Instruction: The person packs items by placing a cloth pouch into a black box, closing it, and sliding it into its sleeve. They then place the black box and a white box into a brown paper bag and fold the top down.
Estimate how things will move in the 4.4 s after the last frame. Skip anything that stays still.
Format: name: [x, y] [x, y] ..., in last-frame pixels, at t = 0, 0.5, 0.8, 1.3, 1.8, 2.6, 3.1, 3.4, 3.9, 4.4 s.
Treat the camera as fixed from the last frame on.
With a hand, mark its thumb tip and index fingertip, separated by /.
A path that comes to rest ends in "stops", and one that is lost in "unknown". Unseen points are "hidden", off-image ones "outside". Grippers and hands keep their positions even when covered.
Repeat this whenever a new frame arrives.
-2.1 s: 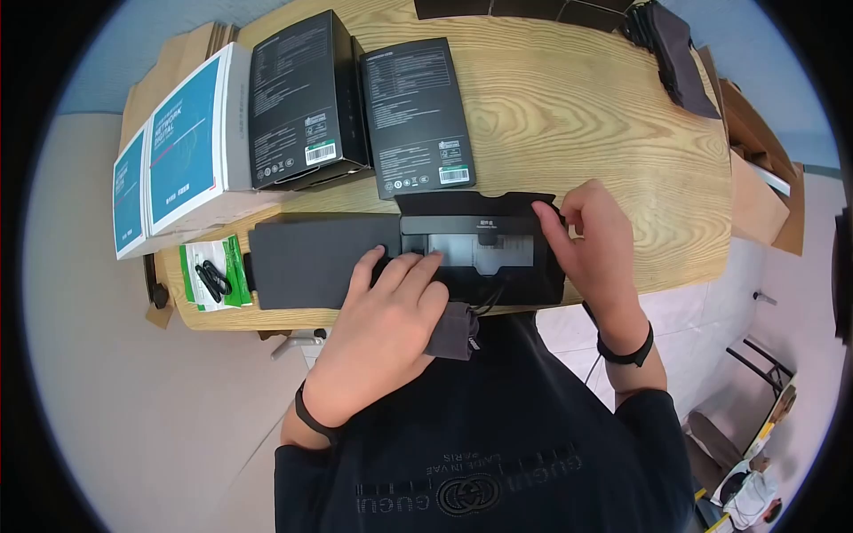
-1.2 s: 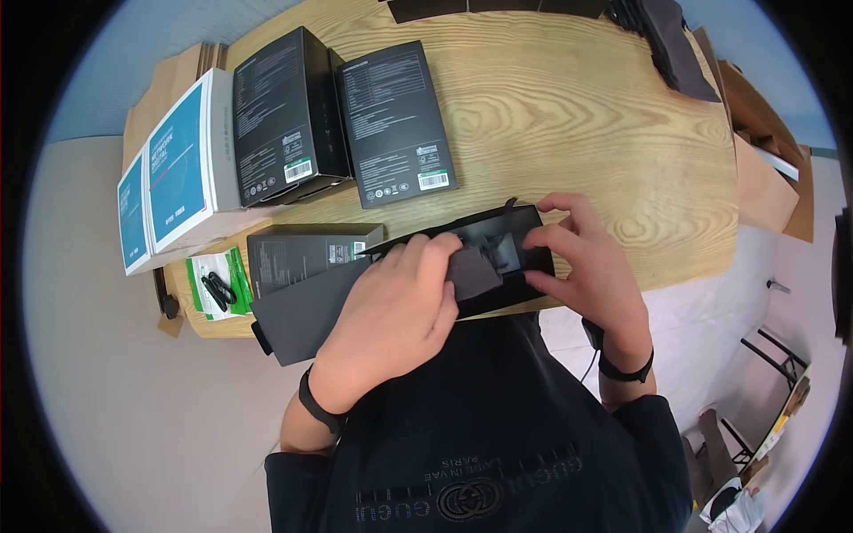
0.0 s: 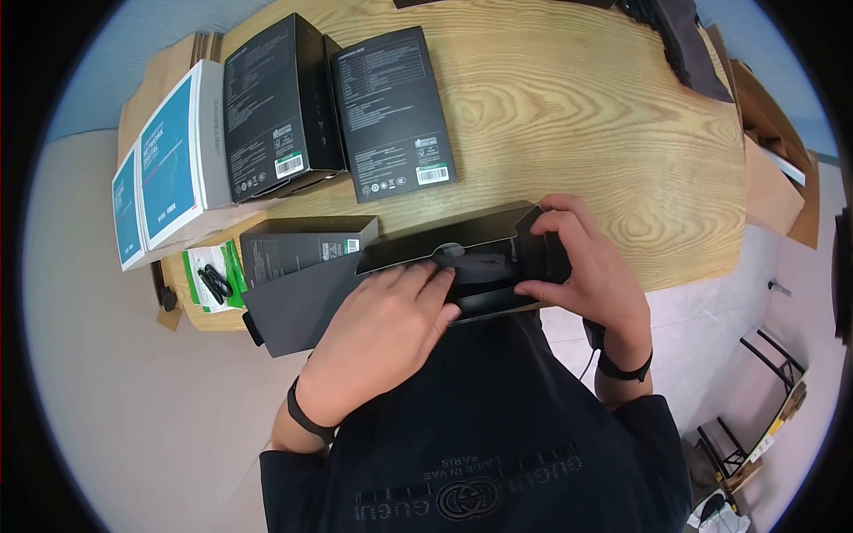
left hand: [454, 318]/[446, 271] [467, 346]/[462, 273] [459, 337]/[464, 284] [440, 332]/[437, 286] [410, 327]/[408, 289] [427, 318]/[429, 281] [411, 308]/[427, 281] [406, 303]/[410, 265] [413, 295]/[428, 265] [408, 286]/[430, 242]
right hand: [524, 291]/[539, 231] [516, 264]/[540, 230] [511, 249]/[533, 232] [514, 250]/[534, 231] [522, 261]/[530, 218] [517, 257]/[521, 247] [513, 246]/[535, 233] [524, 259]/[511, 214] [517, 268]/[512, 217] [523, 275]/[516, 265]

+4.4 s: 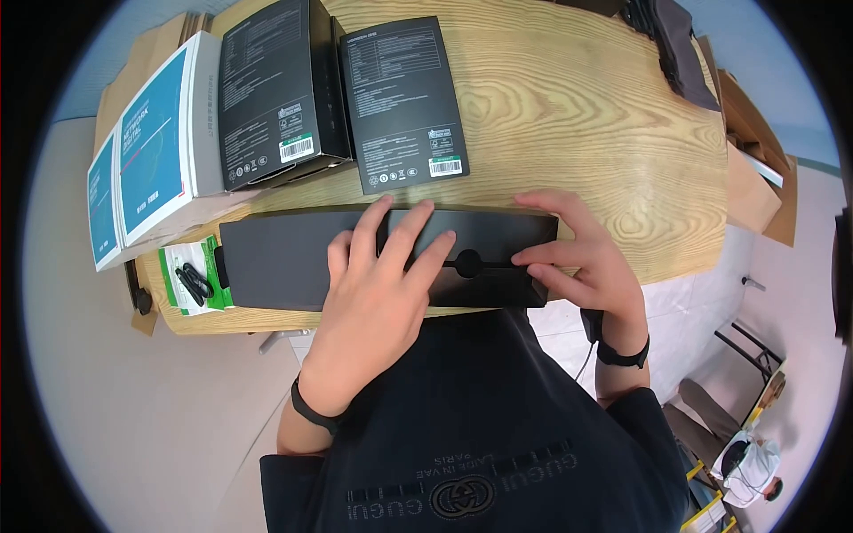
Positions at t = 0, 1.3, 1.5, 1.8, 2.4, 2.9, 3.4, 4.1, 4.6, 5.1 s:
black inner box with hinged lid: [464, 259] [466, 269] [465, 271] [457, 269] [445, 273] [460, 265] [440, 266] [452, 262] [446, 277] [456, 270]
black printed box sleeve: [307, 209] [307, 209] [307, 209] [307, 209] [307, 209] [307, 209] [307, 209] [307, 209] [307, 209] [314, 281]
left hand: [417, 283]/[444, 237] [441, 275]/[450, 236] [446, 285]/[453, 241] [323, 334]/[309, 303] [423, 442]/[364, 373] [449, 324]/[479, 264] [460, 327]/[483, 262] [463, 323]/[485, 259] [392, 358]/[397, 264] [311, 325]/[292, 234]
right hand: [533, 271]/[527, 260] [531, 284]/[508, 247] [529, 294]/[505, 254] [510, 299]/[495, 234] [500, 281]/[543, 220] [532, 288]/[529, 230] [517, 280]/[515, 210] [526, 256]/[533, 244] [497, 309]/[481, 230] [507, 301]/[495, 234]

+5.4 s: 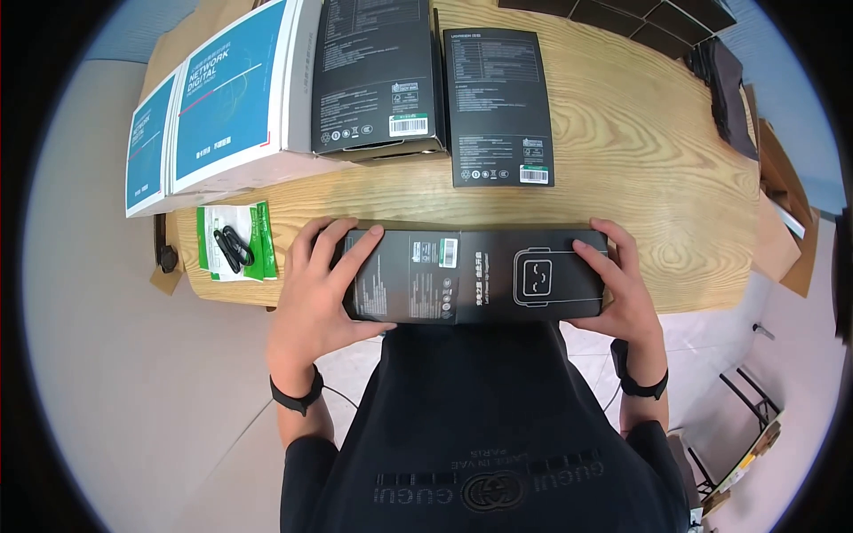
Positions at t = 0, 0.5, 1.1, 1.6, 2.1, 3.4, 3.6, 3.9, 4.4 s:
black printed box sleeve: [397, 276] [445, 277] [460, 275] [440, 274] [565, 208] [500, 52] [496, 49] stops
left hand: [381, 317]/[381, 234] [384, 291]/[330, 219] [404, 331]/[347, 233] [433, 352]/[397, 270] [505, 358]/[494, 221] [426, 195]/[421, 119] [423, 194]/[417, 118] [423, 257]/[430, 204] [402, 288]/[399, 241]
right hand: [567, 312]/[570, 249] [547, 318]/[583, 212] [549, 287]/[558, 212] [496, 332]/[501, 257] [593, 295]/[649, 173] [507, 163]/[525, 85] [511, 159]/[533, 61] [527, 173]/[562, 81] unknown

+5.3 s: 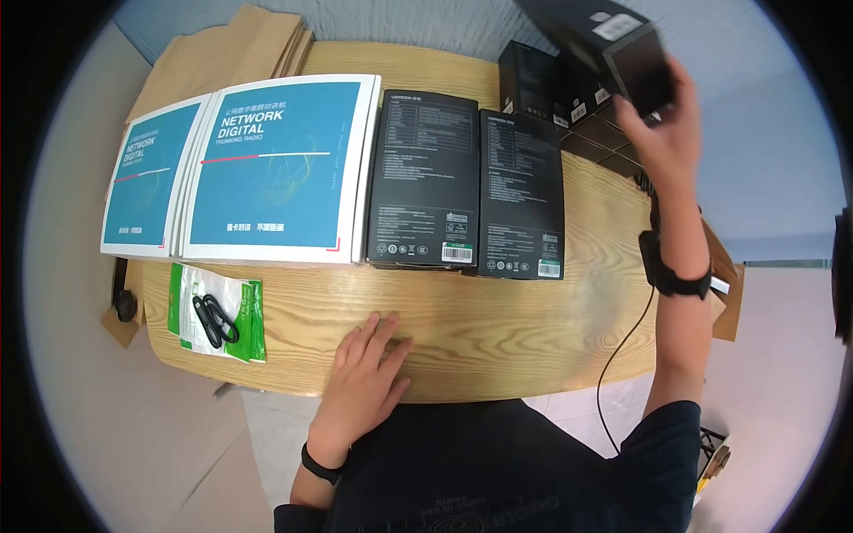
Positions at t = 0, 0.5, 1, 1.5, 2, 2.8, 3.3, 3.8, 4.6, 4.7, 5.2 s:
black printed box sleeve: [521, 196] [521, 196] [521, 196] [521, 196] [522, 171] [521, 152] [506, 175] [497, 265] [534, 209] [538, 182] [544, 124]
black sleeved product box: hidden hidden hidden hidden [498, 244] [506, 235] [503, 266] [539, 252] [533, 251] [533, 251] [544, 179]
stack of two black product boxes: [425, 179] [425, 179] [425, 179] [425, 179] [420, 142] [394, 121] stops
black printed box sleeve: [602, 40] [621, 320] [574, 325] stops
black sleeved product box: [530, 83] [530, 83] [530, 83] [530, 83] [530, 83] [543, 98] [546, 113] [546, 159] [599, 213] stops
left hand: [403, 382]/[409, 345] [462, 384]/[477, 345] [462, 359]/[467, 318] [460, 349]/[460, 302] [464, 310]/[464, 267] [506, 271]/[543, 225] [486, 277]/[526, 237] [471, 352]/[512, 339] [509, 280]/[543, 262] [518, 250]/[550, 227] [543, 170]/[568, 127]
right hand: [618, 97]/[654, 54] [632, 375]/[668, 367] [588, 372]/[604, 362] [584, 333]/[607, 234] [521, 255]/[561, 149] [533, 156]/[529, 99] [548, 195]/[529, 137] [563, 255]/[545, 219] [605, 284]/[598, 265] stops

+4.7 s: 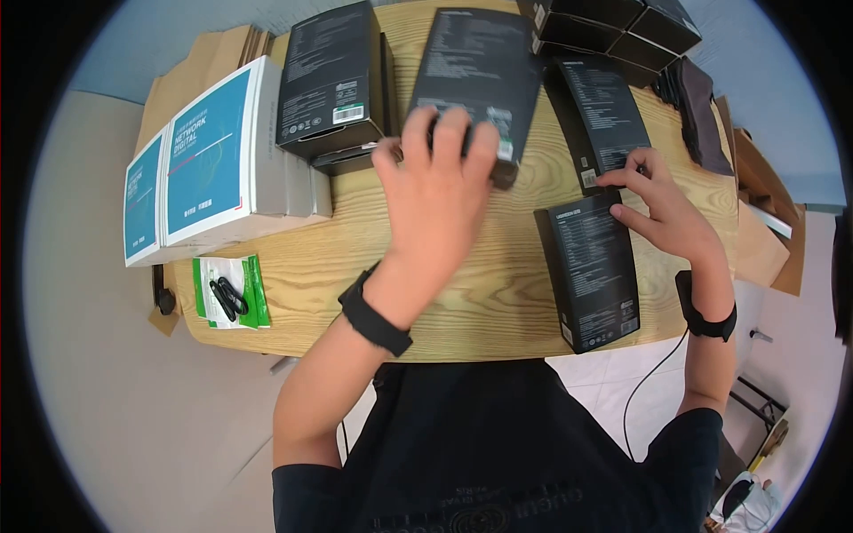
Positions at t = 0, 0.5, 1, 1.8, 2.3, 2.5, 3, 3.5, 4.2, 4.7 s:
black printed box sleeve: [475, 91] [481, 30] [498, 12] [497, 10] [497, 10] [497, 10] [494, 1] outside outside [524, 1]
black sleeved product box: [507, 176] [512, 92] [532, 60] [505, 60] [505, 60] [505, 60] [530, 58] stops
stack of two black product boxes: [332, 83] [332, 83] [332, 83] [349, 55] [368, 10] [384, 13] [390, 4] [387, 4] outside outside
left hand: [475, 175]/[493, 137] [499, 80]/[499, 21] [526, 59]/[519, 1] [424, 151]/[354, 129] [405, 59]/[360, 56] [419, 64]/[365, 61] [517, 45]/outside outside/[346, 13] [529, 69]/[532, 9] [524, 53]/[534, 9]

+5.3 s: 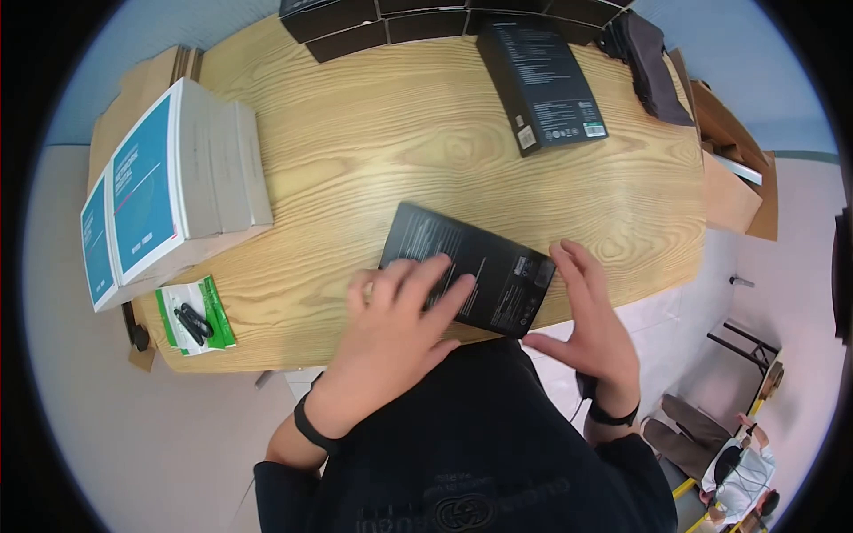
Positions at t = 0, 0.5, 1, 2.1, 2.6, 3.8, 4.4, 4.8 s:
black printed box sleeve: [467, 270] [432, 287] [406, 301] [402, 301] [386, 302] [303, 351] stops
black inner box with hinged lid: hidden hidden hidden [492, 291] [484, 289] [501, 294] [473, 281] [466, 275]
left hand: [443, 347]/[462, 282] [388, 353]/[339, 268] [396, 363]/[388, 269] [381, 363]/[318, 265] [375, 340]/[380, 257] [460, 376]/[495, 286] [456, 363]/[469, 317] [435, 330]/[441, 315]
right hand: [530, 334]/[550, 253] [484, 319]/[488, 218] [488, 325]/[473, 226] [477, 326]/[465, 237] [474, 337]/[468, 245] [516, 320]/[553, 219] [510, 323]/[517, 240] [532, 305]/[572, 293]

